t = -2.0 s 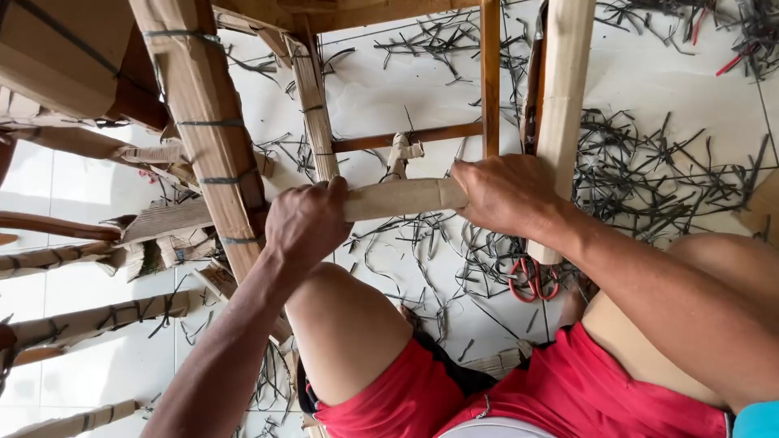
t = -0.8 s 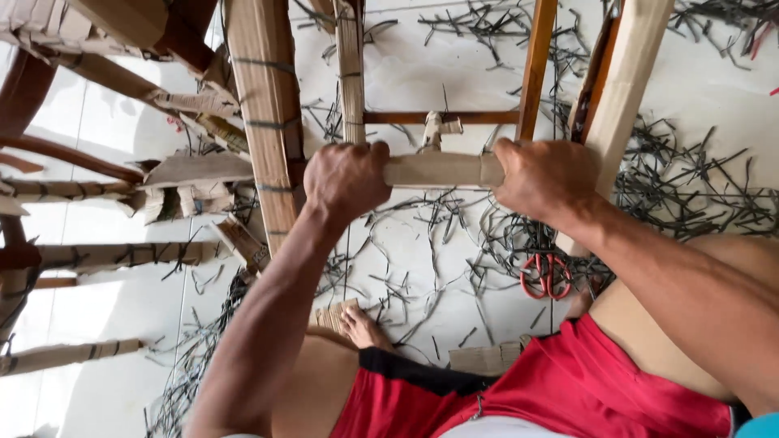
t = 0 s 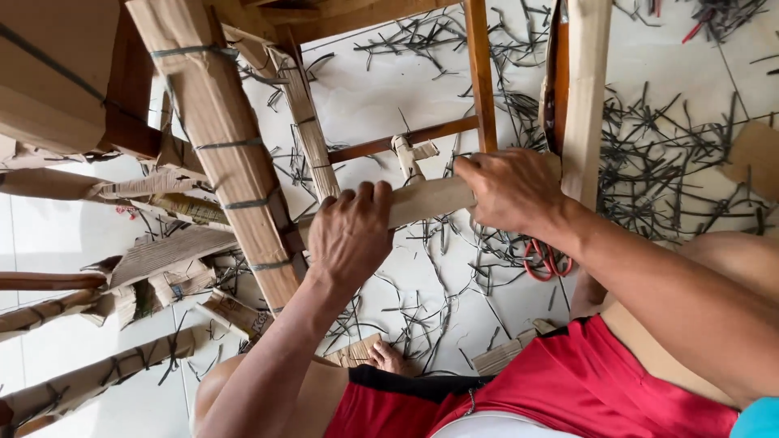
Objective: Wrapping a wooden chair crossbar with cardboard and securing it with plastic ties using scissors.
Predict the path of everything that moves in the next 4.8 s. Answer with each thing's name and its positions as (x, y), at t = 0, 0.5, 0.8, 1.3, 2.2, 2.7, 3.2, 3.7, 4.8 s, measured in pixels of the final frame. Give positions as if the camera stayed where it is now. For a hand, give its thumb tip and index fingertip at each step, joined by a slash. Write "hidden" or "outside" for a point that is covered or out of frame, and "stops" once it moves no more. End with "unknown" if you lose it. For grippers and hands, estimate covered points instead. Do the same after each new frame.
gray plastic tie: hidden hidden hidden hidden hidden (466, 257) (467, 237) (465, 242) (600, 150)
left hand: (372, 216)/(378, 200) (372, 206)/(379, 200) (409, 224)/(415, 164) (421, 198)/(426, 184) (442, 182)/(454, 173) (441, 189)/(452, 187) (451, 203)/(445, 185) (468, 224)/(482, 163) (467, 171)/(460, 184)
right hand: (478, 181)/(463, 174) (462, 195)/(445, 177) (460, 194)/(442, 176) (459, 187)/(445, 173) (438, 281)/(443, 279) (449, 224)/(441, 214) (472, 211)/(464, 201) (478, 240)/(471, 242) (701, 191)/(762, 138)

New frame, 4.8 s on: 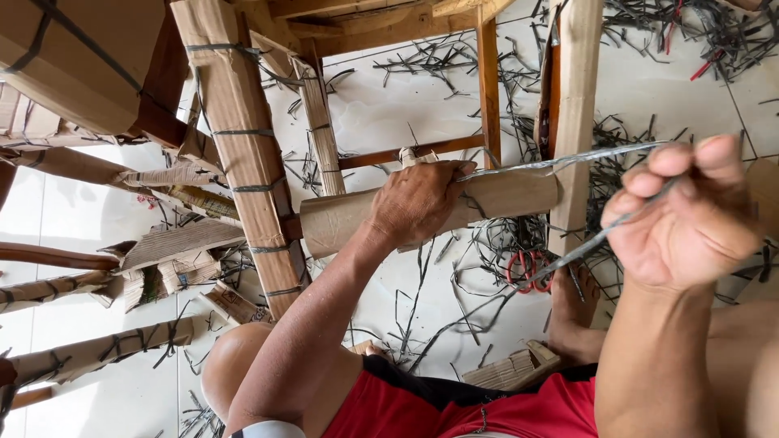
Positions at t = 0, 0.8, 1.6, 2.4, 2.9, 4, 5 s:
brown cardboard sleeve: (433, 204) (424, 208) (427, 207) (430, 213) (421, 203) (424, 200) (419, 218)
gray plastic tie: (584, 156) (477, 180) (450, 213) hidden hidden hidden hidden
left hand: (465, 172)/(460, 186) (476, 205)/(470, 208) (452, 167)/(451, 186) (465, 193)/(462, 186) (452, 197)/(454, 191) (450, 199)/(453, 188) (457, 192)/(455, 201)
right hand: (671, 195)/(715, 141) (483, 174)/(476, 145) (464, 255)/(460, 255) (443, 270)/(442, 280) (442, 284)/(445, 288) (398, 274)/(400, 287) (493, 169)/(459, 171)

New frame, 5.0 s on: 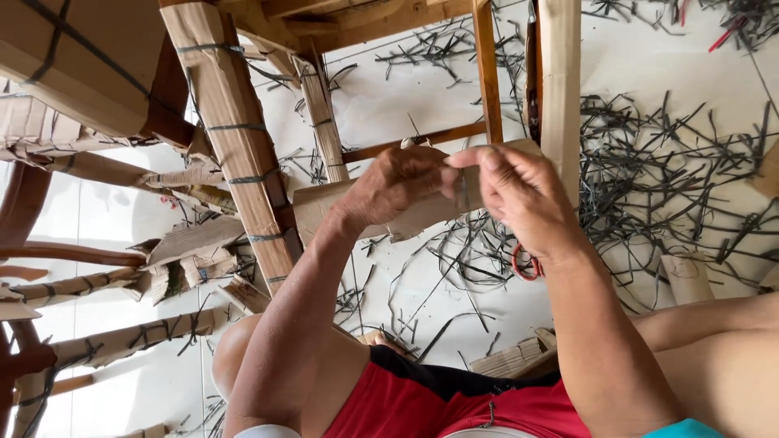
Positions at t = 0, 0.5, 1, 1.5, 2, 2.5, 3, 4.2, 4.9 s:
gray plastic tie: (463, 192) (469, 171) (461, 141) (438, 94) (498, 114) (431, 140) (487, 144) (465, 172) (471, 170)
left hand: (455, 177)/(456, 187) (473, 193)/(476, 187) (431, 129)/(436, 145) (412, 109)/(422, 121) (491, 212)/(486, 173) (430, 118)/(444, 120) (434, 136)/(437, 145) (454, 160)/(456, 165) (482, 184)/(479, 159)
right hand: (490, 152)/(457, 156) (498, 144)/(464, 143) (505, 160)/(484, 173) (589, 101)/(565, 82) (505, 111)/(488, 92) (452, 155)/(423, 156) (633, 148)/(578, 151) (497, 141)/(458, 138) (481, 148)/(474, 159)

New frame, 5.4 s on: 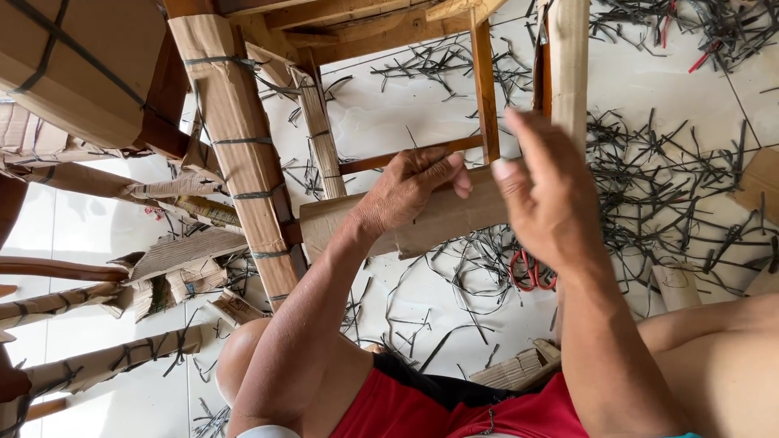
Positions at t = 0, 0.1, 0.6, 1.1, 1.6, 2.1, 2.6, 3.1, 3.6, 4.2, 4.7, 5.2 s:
brown cardboard sleeve: (428, 214) (426, 218) (416, 208) (412, 206) (411, 208) (414, 202) stops
gray plastic tie: (475, 170) (466, 175) (476, 237) (486, 206) (484, 204) (503, 190) (505, 180) (520, 173) (498, 177) (479, 177) stops
left hand: (460, 159)/(471, 185) (468, 165)/(471, 194) (475, 187)/(492, 161) (467, 187)/(480, 161) (503, 162)/(503, 164) (500, 165)/(506, 168) (502, 182)/(512, 183) (510, 186)/(508, 195) (495, 173)/(504, 178) (506, 164)/(513, 149) (499, 159)/(502, 138) (495, 159)/(502, 136)
right hand: (503, 151)/(504, 102) (472, 179)/(473, 132) (480, 239)/(465, 248) (490, 194)/(500, 208) (485, 190)/(499, 210) (498, 205)/(499, 229) (518, 173)/(508, 183) (553, 157)/(532, 142) (514, 186)/(507, 191) (498, 184)/(511, 182) (502, 180)/(508, 179) (501, 187)/(513, 182)

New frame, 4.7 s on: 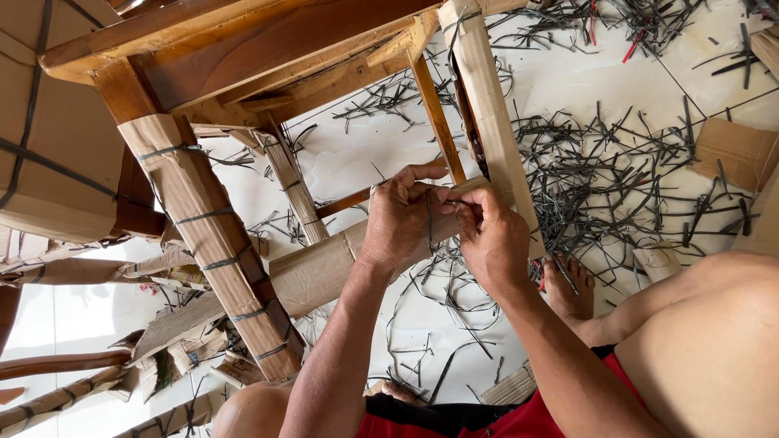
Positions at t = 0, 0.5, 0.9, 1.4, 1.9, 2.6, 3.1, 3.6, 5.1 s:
gray plastic tie: (433, 209) (435, 210) (433, 209) (434, 210) (432, 211) (454, 207) (466, 204) (454, 214) (453, 212)
left hand: (448, 192)/(448, 173) (444, 192)/(447, 171) (443, 192)/(446, 171) (443, 196)/(446, 172) (442, 193)/(445, 172) (427, 175)/(441, 167) (452, 183)/(475, 164) (427, 145)/(452, 124) (457, 222)/(427, 205)
right hand: (459, 207)/(464, 206) (460, 213)/(470, 207) (459, 215)/(465, 202) (459, 212)/(470, 208) (461, 211)/(471, 212) (486, 223)/(484, 231) (483, 223)/(481, 227) (481, 224)/(477, 242) (474, 220)/(477, 242)

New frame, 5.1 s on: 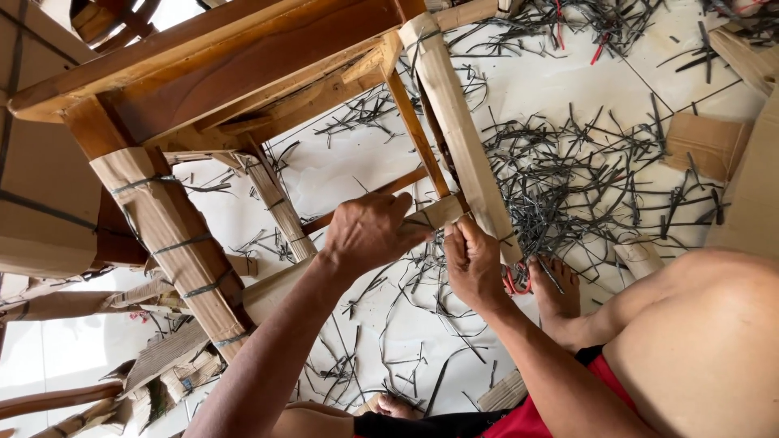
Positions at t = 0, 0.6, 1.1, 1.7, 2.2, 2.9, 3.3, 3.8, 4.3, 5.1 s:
gray plastic tie: (428, 221) (439, 220) (442, 229) (429, 212) (434, 209) (436, 214) (443, 213) (439, 221) (439, 216) (439, 214)
left hand: (432, 231)/(402, 216) (413, 242)/(397, 224) (431, 214)/(406, 225) (400, 178)/(392, 195) (421, 168)/(402, 148) (424, 219)/(435, 184) (428, 225)/(444, 208) (430, 221)/(435, 216) (430, 226)/(432, 225) (433, 221)/(438, 221)
right hand: (449, 228)/(453, 249) (456, 225)/(456, 250) (455, 232)/(455, 252) (451, 232)/(462, 213) (450, 193)/(448, 190) (462, 235)/(471, 238) (453, 240)/(450, 240) (448, 248)/(445, 249) (443, 228)/(455, 234) (441, 227)/(448, 221)

